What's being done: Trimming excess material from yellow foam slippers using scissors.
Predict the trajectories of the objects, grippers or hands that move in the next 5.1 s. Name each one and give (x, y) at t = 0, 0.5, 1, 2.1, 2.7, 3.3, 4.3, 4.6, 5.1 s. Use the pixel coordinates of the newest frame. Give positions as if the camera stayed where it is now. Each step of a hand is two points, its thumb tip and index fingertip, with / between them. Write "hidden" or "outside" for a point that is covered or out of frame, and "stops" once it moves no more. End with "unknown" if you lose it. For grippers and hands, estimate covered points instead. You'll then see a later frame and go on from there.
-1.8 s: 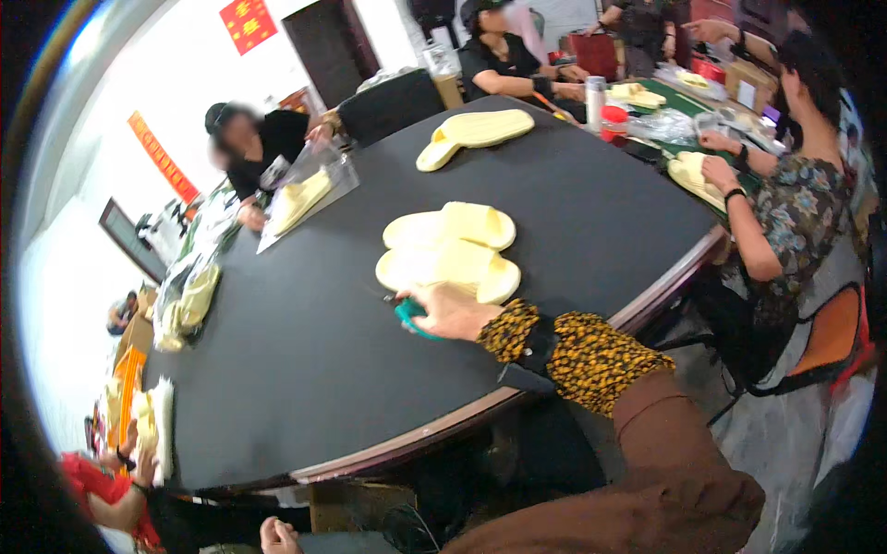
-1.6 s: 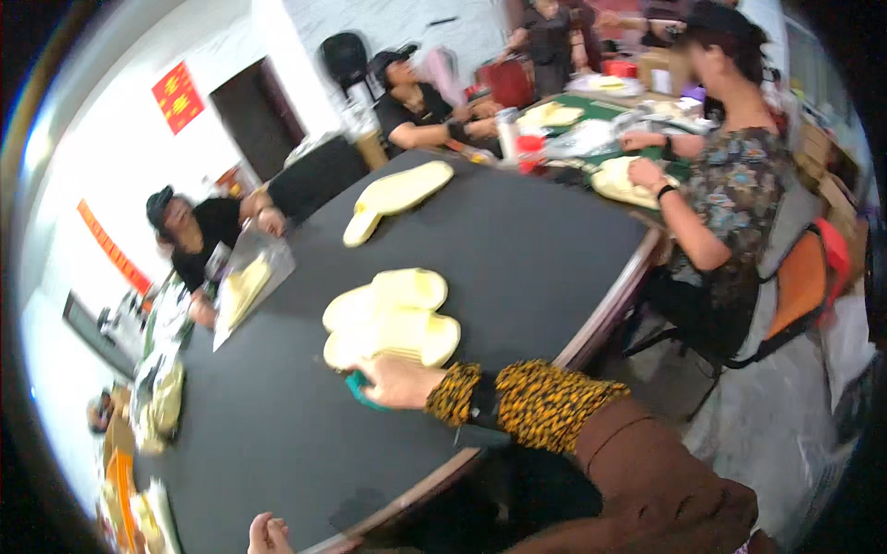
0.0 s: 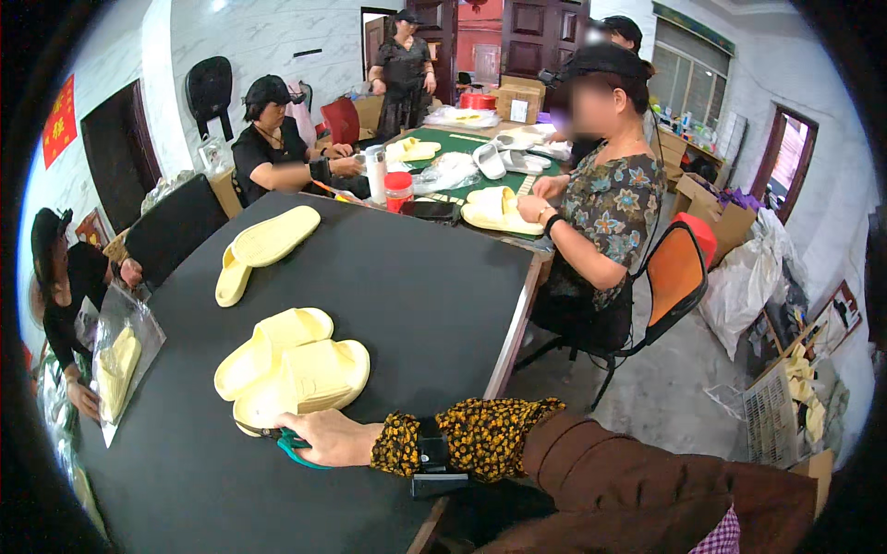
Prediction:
teal-handled scissors: (287, 440) (291, 440) (297, 437) hidden (299, 429) (306, 308) (286, 380) (276, 407) (261, 411)
yellow foam slipper: (305, 384) (305, 384) (305, 384) (305, 384) (305, 384) (305, 384) (308, 485) (314, 501) (253, 510)
yellow foam slipper: (272, 346) (272, 346) (272, 346) (272, 346) (272, 346) (272, 346) (246, 435) (236, 458) (188, 490)
right hand: (293, 447)/(278, 423) (293, 445)/(278, 422) (298, 445)/(279, 417) (319, 433)/(301, 411) (299, 442)/(282, 415) (299, 327)/(295, 303) (282, 394)/(277, 368) (274, 418)/(268, 391) (261, 429)/(251, 398)

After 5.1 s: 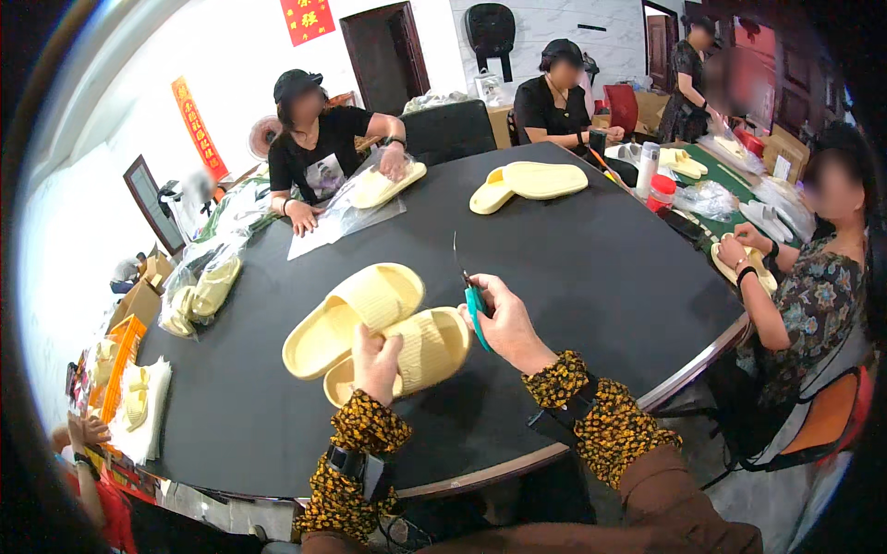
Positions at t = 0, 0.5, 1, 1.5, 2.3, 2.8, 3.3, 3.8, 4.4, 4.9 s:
teal-handled scissors: (471, 296) (451, 342) (449, 348) (449, 335) (448, 329) (450, 327) (451, 325) (451, 324) (451, 323) (457, 318)
yellow foam slipper: (405, 357) (382, 331) (389, 333) (395, 335) (412, 355) (414, 353) (414, 357) stops
yellow foam slipper: (352, 317) (324, 319) (326, 313) (336, 307) (376, 300) stops
left hand: (398, 336)/(383, 317) (355, 329)/(331, 308) (359, 335)/(335, 314) (366, 338)/(340, 312) (399, 353)/(384, 322) (403, 352)/(390, 323) stops
right hand: (461, 308)/(469, 283) (454, 360)/(452, 331) (451, 364)/(449, 338) (450, 353)/(451, 323) (454, 348)/(455, 315) (454, 343)/(456, 310) (453, 340)/(456, 306) (452, 340)/(455, 306) (453, 338)/(458, 307) (458, 334)/(463, 303)

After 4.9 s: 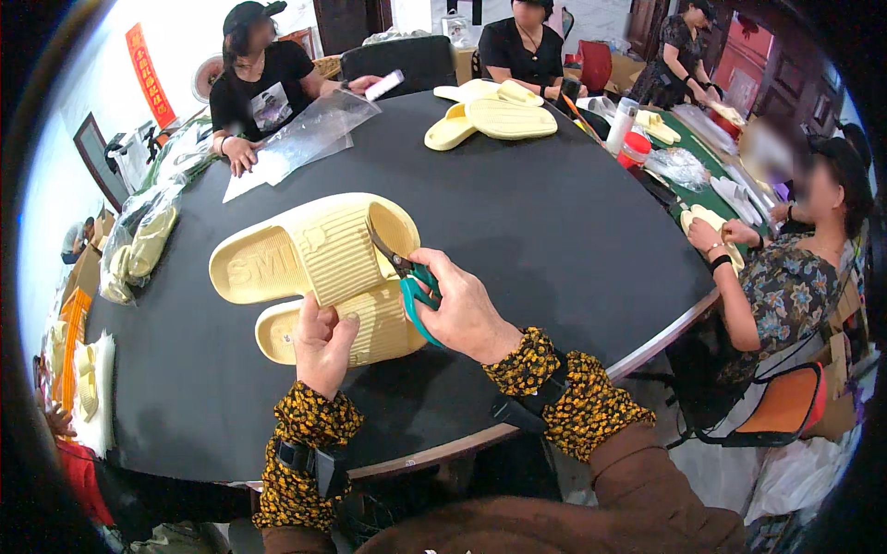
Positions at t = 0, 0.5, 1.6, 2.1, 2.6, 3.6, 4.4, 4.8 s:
teal-handled scissors: (407, 274) (409, 271) (399, 283) (399, 284) (406, 268) (404, 280) (401, 292) (401, 293)
yellow foam slipper: (351, 325) (351, 324) (348, 316) (350, 318) (352, 320) (340, 298) stops
yellow foam slipper: (316, 249) (316, 248) (300, 256) (307, 255) (315, 246) (261, 275) (264, 269) (271, 263)
left hand: (349, 317)/(330, 277) (351, 318)/(334, 276) (337, 308)/(312, 271) (344, 314)/(318, 272) (353, 318)/(332, 276) (311, 303)/(278, 272) (311, 304)/(275, 270) unknown
right hand: (409, 293)/(415, 257) (410, 291)/(417, 252) (409, 303)/(408, 267) (406, 302)/(403, 266) (408, 294)/(414, 252) (410, 301)/(412, 267) (413, 308)/(411, 277) (412, 308)/(410, 278)

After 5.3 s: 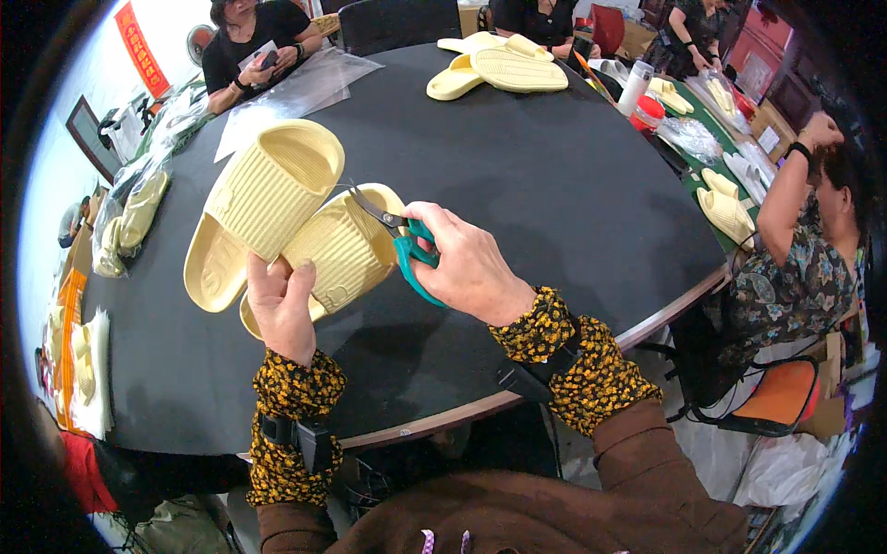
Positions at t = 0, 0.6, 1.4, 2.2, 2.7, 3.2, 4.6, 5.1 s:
teal-handled scissors: (398, 229) (391, 235) (401, 231) (421, 221) (434, 212) (459, 204) (474, 197) (471, 200)
yellow foam slipper: (331, 258) (337, 269) (312, 242) (337, 256) (350, 277) (366, 288) (408, 320) (408, 320)
yellow foam slipper: (262, 209) (284, 204) (218, 252) (251, 229) (294, 209) (299, 232) (362, 258) (365, 265)
left hand: (304, 263)/(270, 224) (321, 267)/(293, 221) (283, 260)/(246, 225) (293, 266)/(263, 220) (315, 269)/(305, 233) (325, 260)/(325, 232) (316, 277)/(306, 285) (327, 280)/(325, 272)
right hand: (412, 251)/(409, 216) (409, 255)/(402, 215) (404, 258)/(407, 217) (408, 233)/(421, 194) (419, 227)/(425, 199) (442, 216)/(446, 194) (463, 211)/(479, 190) (463, 211)/(479, 189)

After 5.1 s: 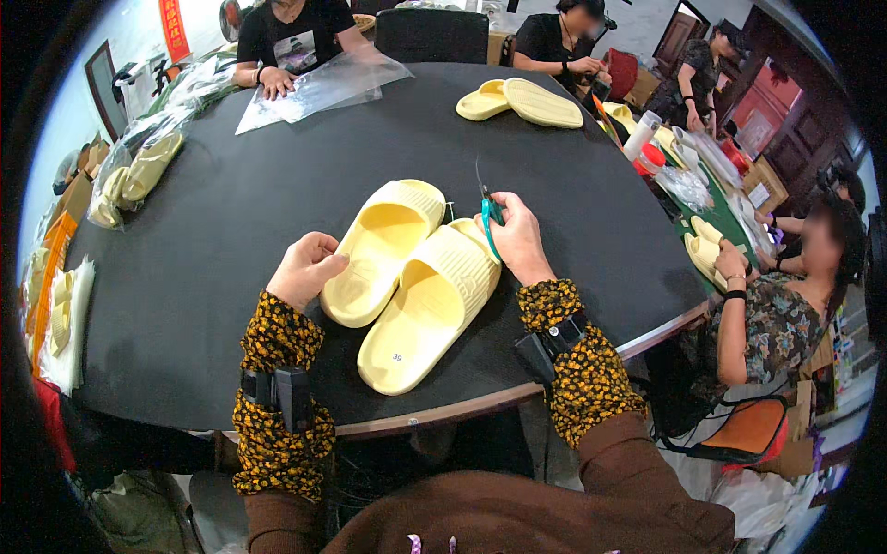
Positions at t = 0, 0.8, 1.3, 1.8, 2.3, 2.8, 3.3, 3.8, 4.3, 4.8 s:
teal-handled scissors: (486, 206) (447, 212) (436, 206) (446, 209) stops
yellow foam slipper: (381, 249) (381, 218) (384, 213) (373, 212) (379, 214) (384, 212) (386, 210) (389, 214) stops
left hand: (343, 257)/(340, 250) (308, 228)/(308, 204) (312, 229)/(310, 205) (332, 230)/(323, 202) (339, 232)/(333, 202) (336, 227)/(332, 199) (338, 226)/(335, 198) (339, 231)/(336, 201) stops
right hand: (478, 215)/(494, 198) (449, 228)/(461, 190) (442, 236)/(450, 195) (454, 231)/(456, 192) (458, 233)/(461, 187) stops

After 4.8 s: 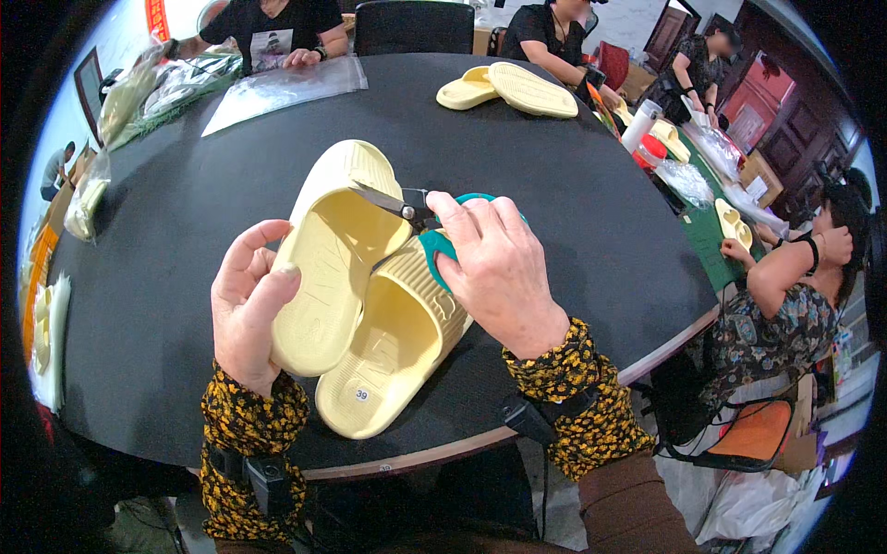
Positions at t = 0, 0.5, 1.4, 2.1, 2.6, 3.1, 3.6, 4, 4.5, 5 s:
teal-handled scissors: (421, 219) (420, 217) (434, 207) (429, 203) (432, 197) (436, 206) (423, 221) stops
yellow foam slipper: (392, 339) (392, 339) (392, 339) (391, 332) (387, 308) (351, 291) (340, 282) stops
yellow foam slipper: (334, 256) (337, 254) (320, 244) (283, 232) stops
left hand: (291, 269)/(287, 223) (293, 268)/(290, 222) (270, 253)/(266, 220) (351, 309)/(346, 292) (341, 289)/(333, 292) (302, 267)/(308, 237) (289, 252)/(290, 216) (293, 252)/(291, 216) (299, 256)/(295, 217) (299, 257)/(294, 220)
right hand: (442, 255)/(440, 195) (442, 252)/(434, 194) (453, 236)/(448, 184) (438, 234)/(444, 188) (448, 231)/(447, 179) (446, 252)/(453, 181) (441, 257)/(440, 194) (440, 255)/(438, 194) (449, 258)/(441, 198) (449, 258)/(438, 202)

